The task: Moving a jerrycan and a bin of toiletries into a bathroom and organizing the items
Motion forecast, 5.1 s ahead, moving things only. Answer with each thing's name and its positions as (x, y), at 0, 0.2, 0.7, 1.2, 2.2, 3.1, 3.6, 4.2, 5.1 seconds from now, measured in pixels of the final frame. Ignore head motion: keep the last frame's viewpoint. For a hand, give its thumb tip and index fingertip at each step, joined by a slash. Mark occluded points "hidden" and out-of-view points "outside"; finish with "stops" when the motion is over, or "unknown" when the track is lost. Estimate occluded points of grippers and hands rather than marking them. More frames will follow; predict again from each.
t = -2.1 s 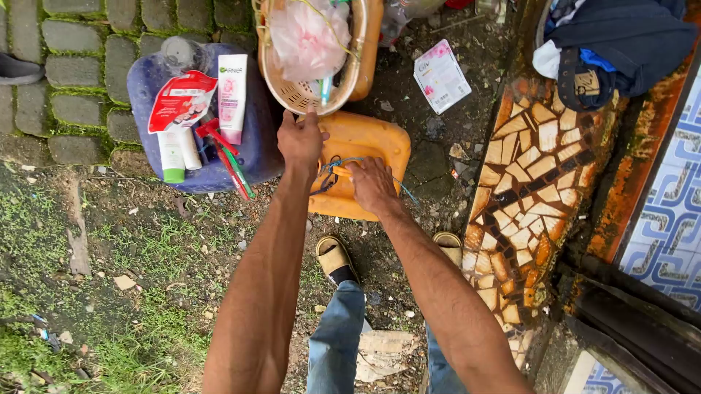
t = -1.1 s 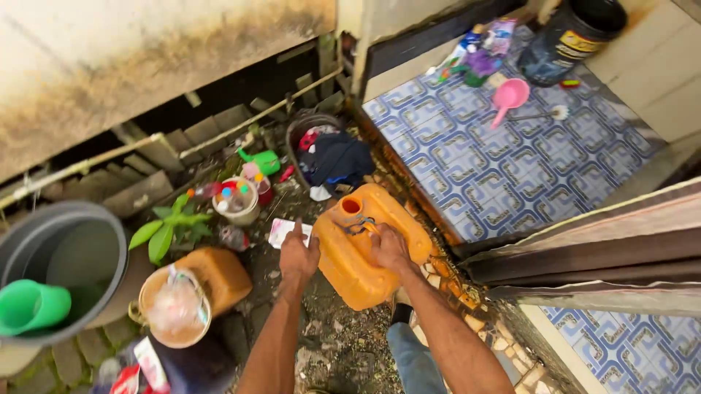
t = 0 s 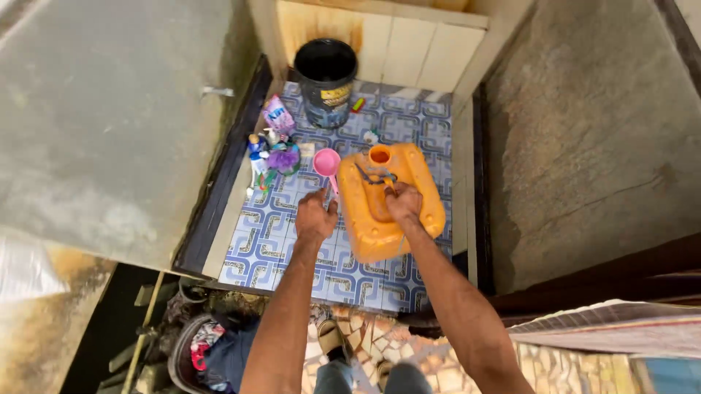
orange jerrycan with blue string: (390, 200) (395, 191) (419, 148) (457, 88) outside outside outside outside outside
left hand: (333, 201)/(325, 190) (340, 177)/(334, 167) (386, 120)/(378, 115) (433, 49)/(423, 45) outside outside outside outside outside
right hand: (387, 187)/(391, 188) (398, 174)/(402, 177) (429, 122)/(430, 127) (469, 52)/(471, 57) outside outside outside outside outside

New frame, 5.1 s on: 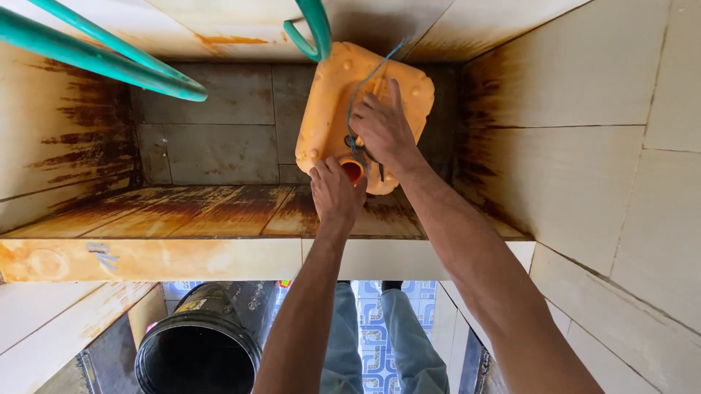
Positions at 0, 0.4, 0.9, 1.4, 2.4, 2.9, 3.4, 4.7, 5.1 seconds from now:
orange jerrycan with blue string: (364, 115) (340, 102) (330, 93) (327, 102) (327, 102) (327, 102) hidden hidden hidden
left hand: (365, 181)/(337, 167) (345, 161)/(313, 154) (339, 150)/(308, 145) (353, 205)/(328, 190) outside outside outside outside outside
right hand: (356, 111)/(362, 122) (339, 113)/(332, 109) (337, 119)/(320, 106) (412, 186)/(412, 161) outside outside outside outside outside

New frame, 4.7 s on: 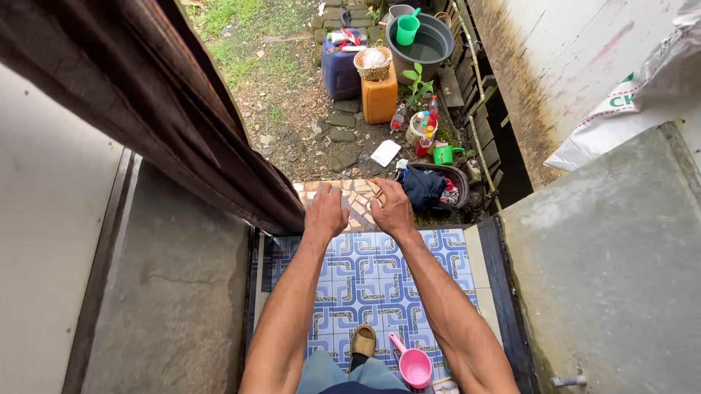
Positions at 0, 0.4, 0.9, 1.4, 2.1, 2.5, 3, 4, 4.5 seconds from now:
beige plastic basket of toiletries: (372, 62) (372, 62) (372, 62) (372, 62) (372, 62) (372, 62) (372, 62) (380, 53) (371, 20)
left hand: (348, 211)/(339, 197) (348, 131)/(340, 121) (333, 63)/(327, 55) (332, 39)/(325, 33) (328, 27)/(327, 22) (336, 28)/(336, 25) (352, 41)/(352, 40) (360, 53)/(362, 55) (355, 1)/(354, 1)
right hand: (373, 201)/(374, 179) (372, 124)/(376, 106) (349, 50)/(356, 33) (348, 44)/(353, 30) (346, 31)/(355, 26) (350, 34)/(361, 33) (360, 50)/(368, 56) (374, 61)/(378, 64) (367, 28)/(371, 32)

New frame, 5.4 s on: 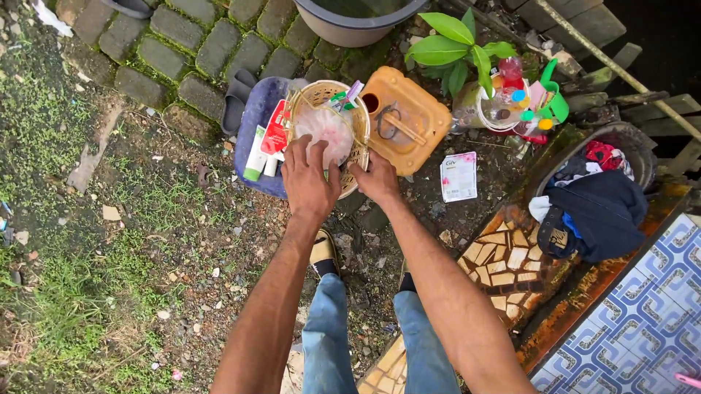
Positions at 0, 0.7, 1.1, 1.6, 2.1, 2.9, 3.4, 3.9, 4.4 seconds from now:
faded orange jerrycan with black cord loop: (400, 120) (400, 120) (400, 120) (400, 120) (400, 120) (389, 133) (421, 143) (451, 151) (610, 308)
beige plastic basket of toiletries: (326, 137) (387, 137) (473, 195) (434, 187) (430, 198) stops
left hand: (333, 164)/(325, 146) (371, 171)/(369, 157) (453, 210)/(453, 191) (424, 217)/(419, 196) (433, 209)/(429, 190) (382, 190)/(372, 163) (403, 181)/(396, 154) (447, 196)/(443, 158) outside
right hand: (353, 165)/(356, 163) (406, 180)/(405, 171) (473, 232)/(476, 224) (437, 211)/(440, 207) (445, 209)/(453, 206) (398, 155)/(400, 149) (437, 159)/(442, 158) (483, 181)/(485, 181) outside

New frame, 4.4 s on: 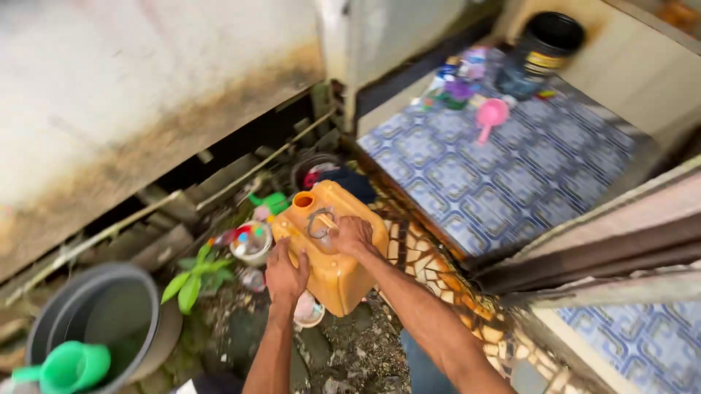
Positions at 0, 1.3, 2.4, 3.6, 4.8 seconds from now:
faded orange jerrycan with black cord loop: (331, 243) (649, 14) outside outside outside
left hand: (302, 250)/(288, 238) (611, 20)/(607, 9) outside outside outside
right hand: (330, 229)/(338, 230) (654, 10)/(657, 21) outside outside outside

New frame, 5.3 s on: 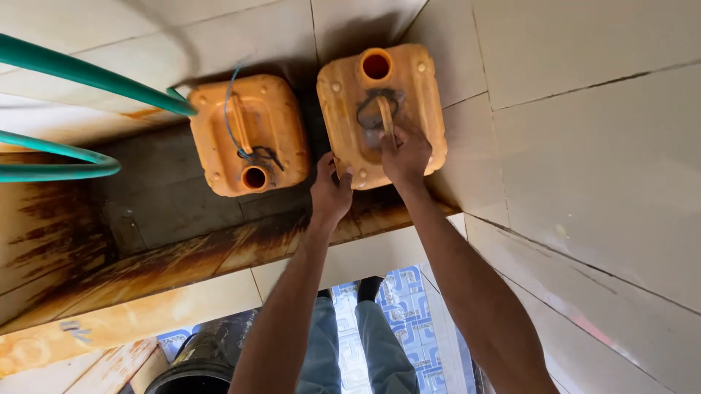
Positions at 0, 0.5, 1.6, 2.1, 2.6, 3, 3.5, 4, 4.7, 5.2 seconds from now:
orange jerrycan with blue string: (248, 134) (248, 134) (248, 134) (260, 131) (269, 126) (260, 129) (265, 141) stops
faded orange jerrycan with black cord loop: (381, 115) (372, 97) (357, 104) stops
left hand: (350, 167)/(330, 152) (347, 147)/(330, 134) (220, 162)/(197, 154) (228, 173)/(212, 168) (249, 169)/(232, 167) (256, 175)/(239, 172) (294, 214)/(278, 197) (250, 306)/(233, 262) outside outside
right hand: (383, 136)/(388, 145) (376, 120)/(380, 119) (252, 154)/(257, 135) (259, 141)/(264, 140) (268, 135)/(274, 126) (308, 139)/(323, 122) (351, 186)/(372, 164) (299, 281)/(337, 218) outside outside

